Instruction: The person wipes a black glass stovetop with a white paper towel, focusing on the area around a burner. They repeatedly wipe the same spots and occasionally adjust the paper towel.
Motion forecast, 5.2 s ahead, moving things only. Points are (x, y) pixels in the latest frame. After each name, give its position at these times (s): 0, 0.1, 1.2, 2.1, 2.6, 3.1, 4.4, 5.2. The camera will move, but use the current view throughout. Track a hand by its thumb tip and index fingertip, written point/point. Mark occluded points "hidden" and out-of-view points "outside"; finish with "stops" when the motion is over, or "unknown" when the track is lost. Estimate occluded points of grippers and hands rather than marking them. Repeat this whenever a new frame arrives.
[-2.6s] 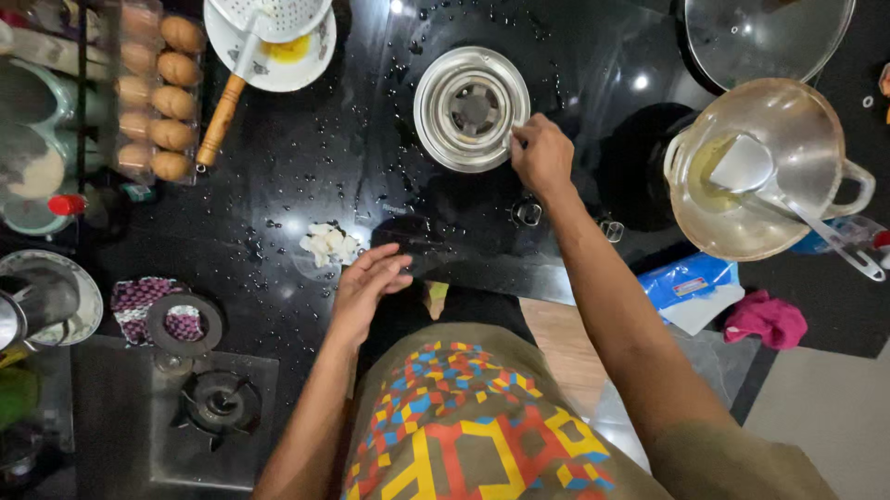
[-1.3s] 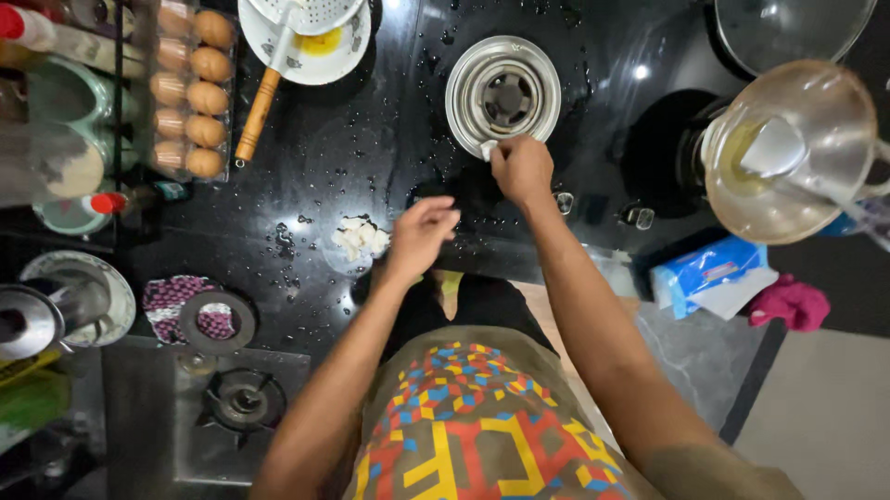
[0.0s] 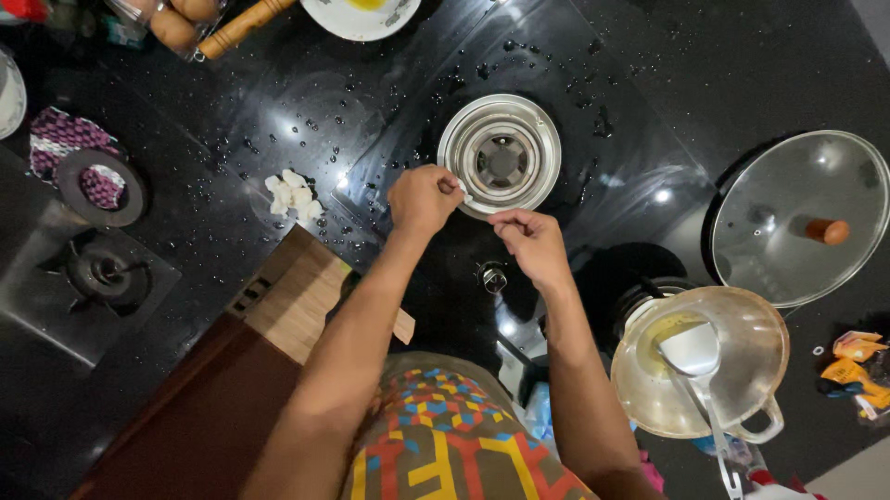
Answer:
stained white paper towel: (462, 190) (460, 189) hidden (562, 116) (427, 161) (253, 194) hidden hidden
white paper towel: hidden hidden hidden hidden hidden hidden (631, 418) (540, 280)
left hand: (459, 191)/(453, 184) (456, 185)/(451, 179) (493, 111)/(489, 116) (565, 112)/(563, 110) (422, 166)/(437, 150) (257, 204)/(250, 202) (502, 350)/(512, 321) (542, 306)/(551, 289)
right hand: (498, 228)/(491, 222) (500, 227)/(492, 221) (520, 224)/(513, 218) (575, 202)/(567, 194) (549, 203)/(540, 195) (453, 233)/(447, 225) (629, 456)/(639, 448) (548, 299)/(556, 284)

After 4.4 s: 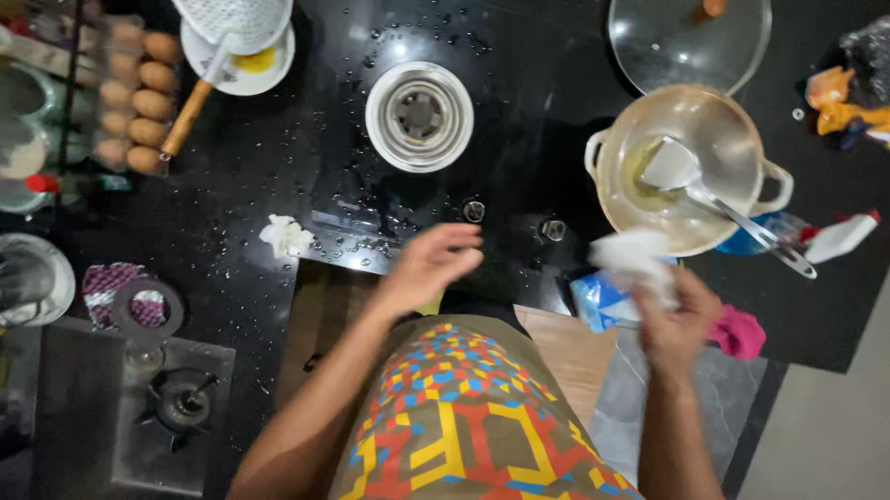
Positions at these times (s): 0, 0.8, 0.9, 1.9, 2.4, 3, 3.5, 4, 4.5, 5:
white paper towel: (634, 261) (483, 178) (499, 164) (421, 58) (459, 48) (479, 63) (489, 105) (479, 150) (460, 171) (421, 202)
left hand: (472, 258)/(472, 233) (476, 199)/(474, 181) (493, 185)/(491, 155) (444, 183)/(432, 156) (443, 183)/(431, 155) (430, 200)/(415, 173) (420, 227)/(408, 200) (394, 276)/(388, 247) (359, 302)/(356, 273) (371, 282)/(373, 256)
right hand: (638, 288)/(644, 277) (491, 197)/(491, 181) (500, 177)/(499, 165) (441, 54)/(429, 66) (476, 54)/(468, 58) (490, 75)/(484, 71) (489, 113)/(491, 108) (474, 155)/(477, 154) (453, 173)/(455, 174) (435, 215)/(423, 201)

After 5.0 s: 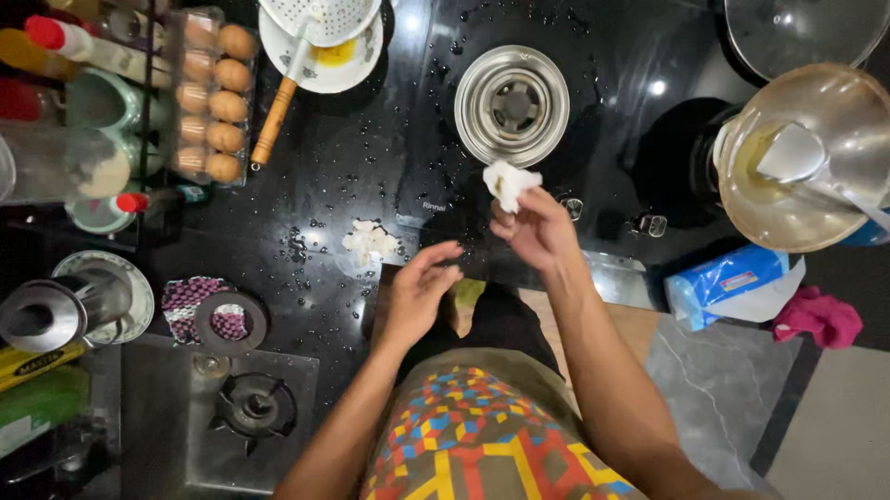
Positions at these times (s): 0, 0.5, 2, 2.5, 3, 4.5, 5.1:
white paper towel: (509, 183) (502, 212) (478, 116) (457, 79) (460, 73) (465, 82) (496, 127)
left hand: (453, 271)/(452, 244) (494, 224)/(489, 207) (479, 119)/(471, 110) (456, 86)/(451, 80) (459, 79)/(457, 68) (461, 91)/(458, 87) (497, 134)/(490, 133)
right hand: (526, 197)/(509, 183) (509, 211)/(505, 211) (565, 148)/(550, 147) (561, 142)/(548, 141) (560, 132)/(547, 133) (595, 112)/(581, 110) (600, 132)/(587, 129)

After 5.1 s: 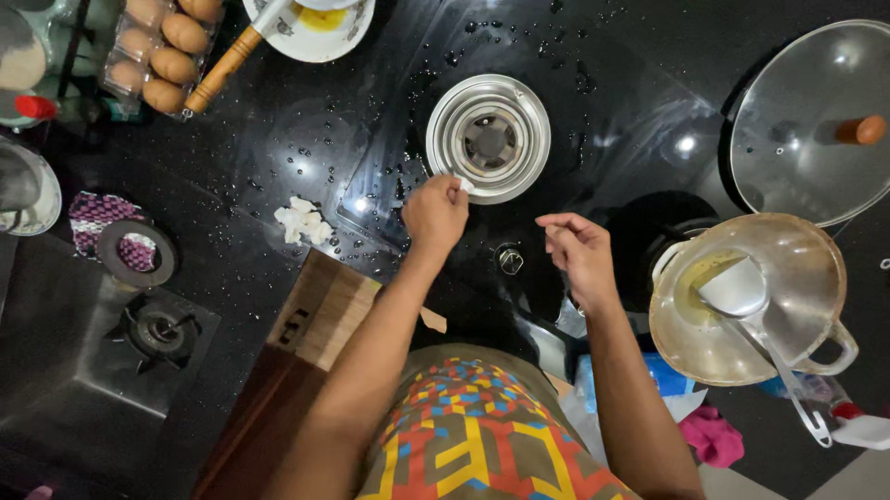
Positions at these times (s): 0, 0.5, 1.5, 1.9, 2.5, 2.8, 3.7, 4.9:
white paper towel: (464, 185) (497, 197) (485, 276) (493, 282) (491, 301) (492, 295) (470, 209) (485, 95)
left hand: (462, 191)/(457, 187) (500, 203)/(492, 199) (475, 275)/(479, 280) (478, 284)/(481, 272) (483, 304)/(483, 298) (477, 302)/(476, 293) (421, 298)/(421, 286) (423, 278)/(424, 269)
right hand: (550, 231)/(541, 223) (549, 227)/(540, 221) (495, 288)/(495, 277) (506, 284)/(508, 284) (500, 291)/(497, 289) (489, 301)/(493, 290) (475, 214)/(471, 204) (490, 95)/(490, 87)

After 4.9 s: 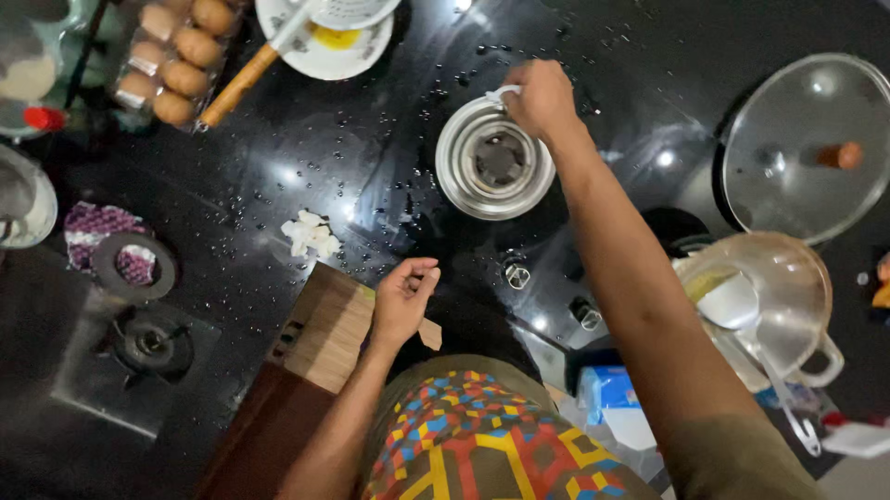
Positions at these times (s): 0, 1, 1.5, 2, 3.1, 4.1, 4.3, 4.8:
white paper towel: (501, 96) (583, 192) (544, 205) (562, 147) (524, 92) (412, 113) (394, 154) (396, 188)
left hand: (436, 273)/(436, 264) (382, 290)/(391, 286) (374, 298)/(382, 294) (372, 292)/(378, 291) (373, 237)/(377, 231) (326, 267)/(330, 260) (327, 269)/(331, 262) (324, 282)/(328, 273)
right hand: (506, 96)/(506, 88) (582, 198)/(587, 199) (551, 199)/(554, 192) (556, 155)/(562, 147) (529, 96)/(534, 94) (428, 126)/(424, 117) (402, 151)/(405, 148) (404, 184)/(409, 184)

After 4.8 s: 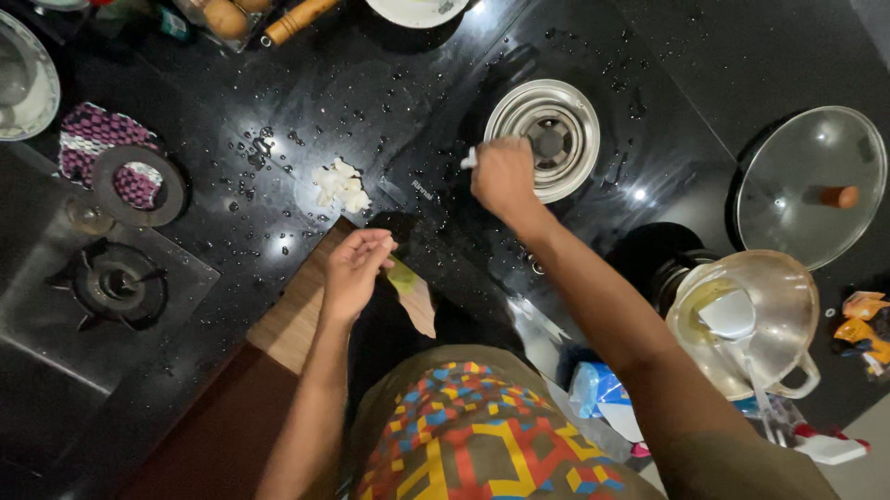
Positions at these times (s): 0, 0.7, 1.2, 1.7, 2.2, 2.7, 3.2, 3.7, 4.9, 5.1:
white paper towel: (470, 160) (476, 118) (524, 204) (582, 201) (627, 142) (527, 85) (492, 173) (493, 71) (420, 166) (439, 166)
left hand: (387, 241)/(389, 234) (387, 250)/(388, 243) (406, 248)/(407, 241) (427, 248)/(427, 241) (460, 237)/(459, 229) (461, 222)/(457, 215) (456, 230)/(452, 224) (416, 258)/(413, 250) (334, 261)/(335, 253) (321, 256)/(323, 249)
right hand: (479, 157)/(483, 158) (490, 125)/(491, 122) (528, 210)/(531, 211) (584, 209)/(589, 208) (631, 143)/(635, 143) (548, 89)/(549, 87) (503, 175)/(507, 169) (510, 74)/(505, 68) (431, 178)/(434, 175) (439, 166)/(443, 164)

